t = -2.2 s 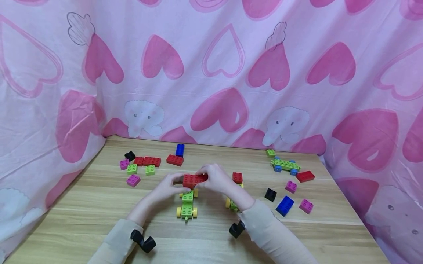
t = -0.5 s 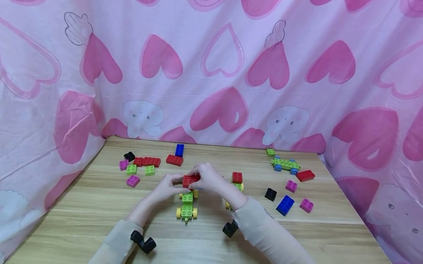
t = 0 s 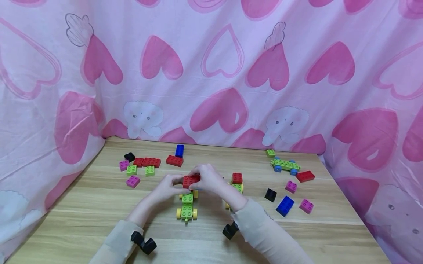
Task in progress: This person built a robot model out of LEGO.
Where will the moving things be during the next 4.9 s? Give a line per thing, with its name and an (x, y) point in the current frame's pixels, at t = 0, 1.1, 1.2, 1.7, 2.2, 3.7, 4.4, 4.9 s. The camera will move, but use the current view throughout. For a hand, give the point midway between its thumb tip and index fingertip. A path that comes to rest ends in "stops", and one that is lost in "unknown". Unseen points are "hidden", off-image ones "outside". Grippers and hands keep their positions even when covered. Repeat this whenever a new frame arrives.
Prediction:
long red brick: (202, 181) (204, 182) (204, 182) (204, 182) (205, 182) (211, 175) stops
green brick car with yellow wheels: (188, 205) (188, 205) (188, 205) (188, 205) (187, 204) (194, 200) stops
green brick car with yellow wheels: (235, 198) (235, 198) (235, 198) (235, 198) (236, 197) (227, 201) stops
left hand: (192, 186) (190, 177) (192, 176) (209, 176) (217, 183) (222, 178) stops
right hand: (188, 183) (209, 166) (216, 164) (233, 170) (237, 178) (226, 184) stops

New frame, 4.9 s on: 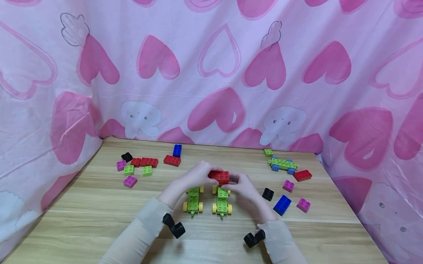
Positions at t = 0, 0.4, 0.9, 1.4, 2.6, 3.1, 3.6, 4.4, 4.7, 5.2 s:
left hand: (222, 179) (222, 180) (227, 179) (227, 179) (227, 179) (227, 178) (217, 168) (152, 149) (136, 149) (126, 152)
right hand: (222, 183) (221, 183) (222, 184) (222, 184) (223, 184) (223, 184) (222, 179) (206, 177) stops

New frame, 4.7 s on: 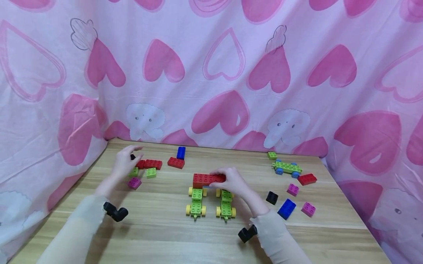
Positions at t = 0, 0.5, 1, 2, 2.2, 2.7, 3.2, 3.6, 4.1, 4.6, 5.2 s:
black square brick: (132, 157) (132, 157) (131, 158) (130, 152) (132, 149) (152, 149) (174, 157) (185, 168) (190, 174) stops
left hand: (140, 151) (131, 154) (131, 156) (130, 151) (131, 147) (151, 147) (175, 158) (187, 169) (192, 174) (193, 175) (196, 175)

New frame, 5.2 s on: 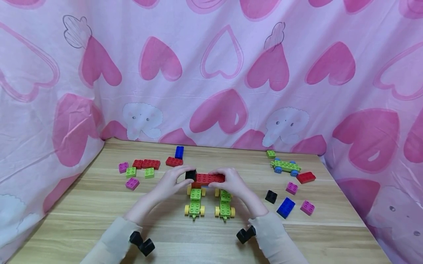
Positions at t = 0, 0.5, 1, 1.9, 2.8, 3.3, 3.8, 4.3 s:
left hand: (194, 175) (195, 175) (196, 176) (196, 176) (202, 175) (214, 172) (224, 174) (226, 177)
right hand: (208, 181) (208, 181) (208, 181) (208, 181) (210, 176) (230, 173) (256, 181) (268, 195)

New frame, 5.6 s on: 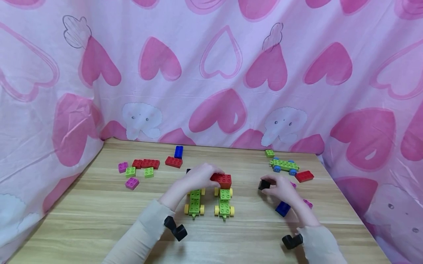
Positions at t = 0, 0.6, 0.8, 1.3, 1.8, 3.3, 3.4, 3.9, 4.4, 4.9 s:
black square brick: (264, 185) (246, 175) (240, 173) (234, 174) stops
left hand: (223, 181) (223, 181) (223, 181) (223, 182) (223, 181) (223, 181) (224, 180) (220, 170) (191, 156) (163, 157)
right hand: (264, 185) (245, 175) (240, 173) (232, 175) (231, 177) (230, 177) (230, 177) (226, 177) stops

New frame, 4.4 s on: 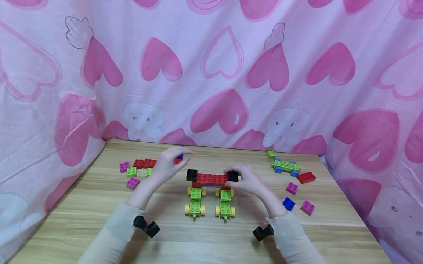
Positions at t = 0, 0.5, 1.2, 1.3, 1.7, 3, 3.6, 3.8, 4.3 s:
lime green square brick: (149, 172) (149, 172) (149, 172) (150, 171) (150, 171) (158, 170) (178, 162) (188, 160) (202, 169)
left hand: (191, 156) (164, 157) (156, 169) (155, 171) (153, 173) (161, 171) (183, 163) (192, 162) (207, 170)

